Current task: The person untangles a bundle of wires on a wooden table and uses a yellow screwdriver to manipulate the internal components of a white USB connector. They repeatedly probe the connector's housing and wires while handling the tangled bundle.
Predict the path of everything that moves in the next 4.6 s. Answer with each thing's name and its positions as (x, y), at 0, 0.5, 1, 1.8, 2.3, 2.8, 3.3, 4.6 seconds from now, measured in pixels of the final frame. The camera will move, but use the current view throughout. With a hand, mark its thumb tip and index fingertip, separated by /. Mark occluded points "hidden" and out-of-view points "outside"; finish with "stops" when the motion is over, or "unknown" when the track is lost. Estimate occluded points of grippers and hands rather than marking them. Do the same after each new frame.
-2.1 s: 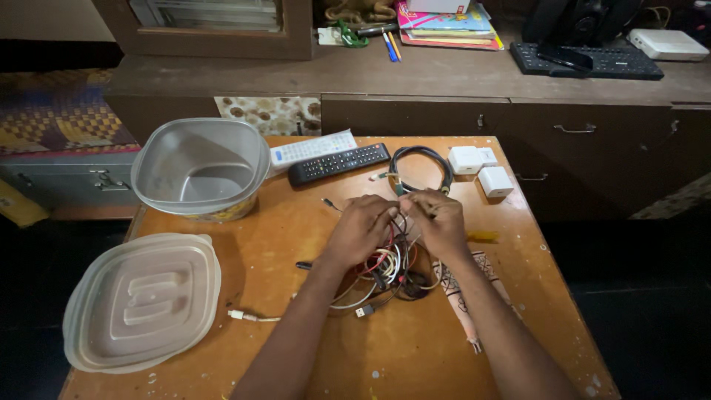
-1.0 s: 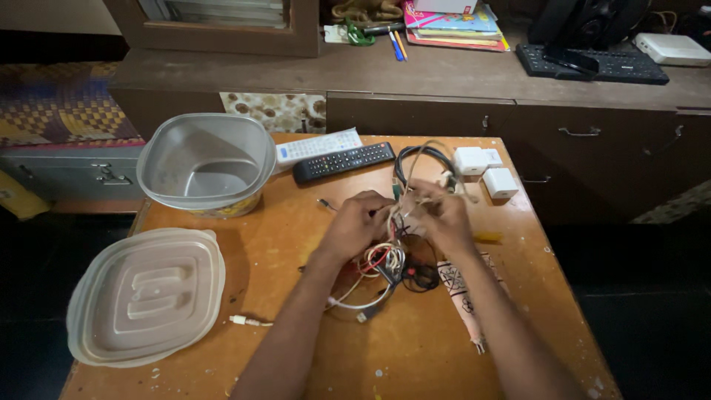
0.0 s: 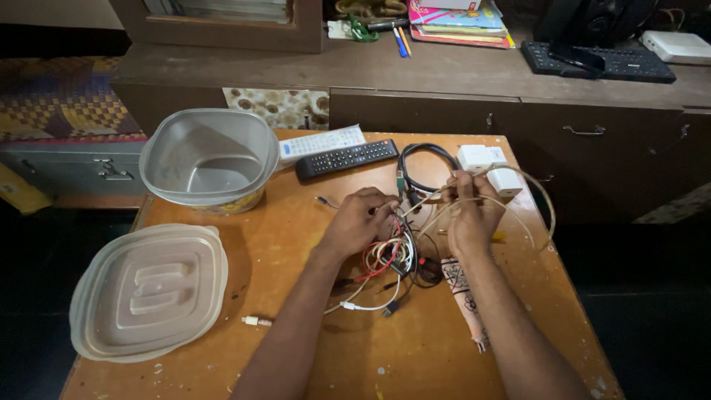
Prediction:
yellow screwdriver: (498, 236) (498, 236) (498, 236) (498, 236) (498, 236) (498, 236) (498, 236) (479, 243)
left hand: (392, 206)/(396, 202) (388, 206)/(395, 199) (364, 176)/(376, 173) (335, 207)/(341, 189) (426, 325)/(448, 300) (429, 290)/(446, 272) (431, 283)/(440, 266) (400, 265)/(409, 254)
right hand: (464, 177)/(457, 176) (473, 176)/(464, 177) (414, 207)/(407, 180) (435, 229)/(420, 186) (454, 306)/(449, 288) (456, 296)/(451, 281) (443, 283)/(443, 271) (485, 249)/(481, 235)

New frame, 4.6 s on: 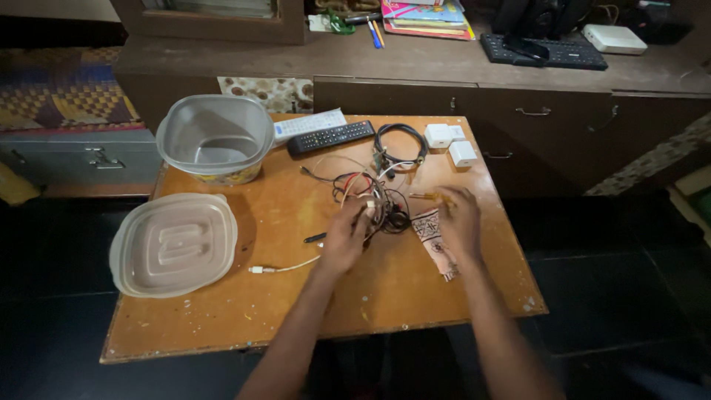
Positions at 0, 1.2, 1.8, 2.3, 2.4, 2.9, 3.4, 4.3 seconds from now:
tangled bundle of cables: (371, 200) (364, 196) (362, 193) stops
yellow screwdriver: (437, 197) (439, 218) (438, 217) (430, 229) (429, 230) (428, 230) (427, 231) (435, 227)
left hand: (371, 209)/(378, 201) (376, 222)/(389, 204) (378, 223)/(389, 203) (381, 216)/(385, 202) (379, 216)/(384, 202) (378, 217)/(382, 201) stops
right hand: (439, 199)/(437, 189) (414, 215)/(414, 208) (412, 217)/(411, 211) (400, 218)/(399, 215) (398, 219)/(399, 216) (398, 219)/(398, 217) (397, 218)/(398, 217) (405, 217)/(406, 216)

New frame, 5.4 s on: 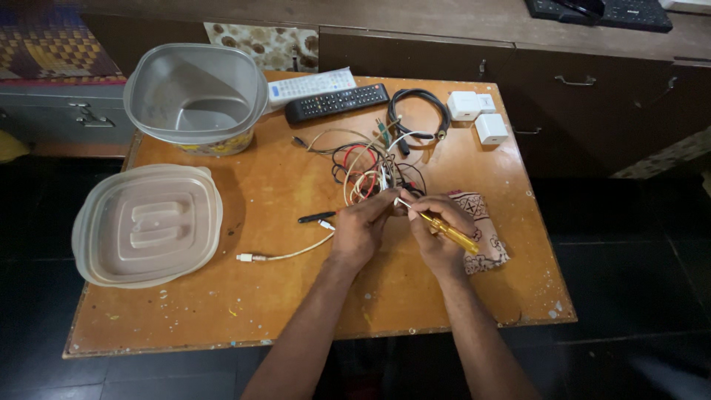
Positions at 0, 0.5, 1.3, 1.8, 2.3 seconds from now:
yellow screwdriver: (446, 229) (447, 228) (454, 223) (448, 221) (457, 217)

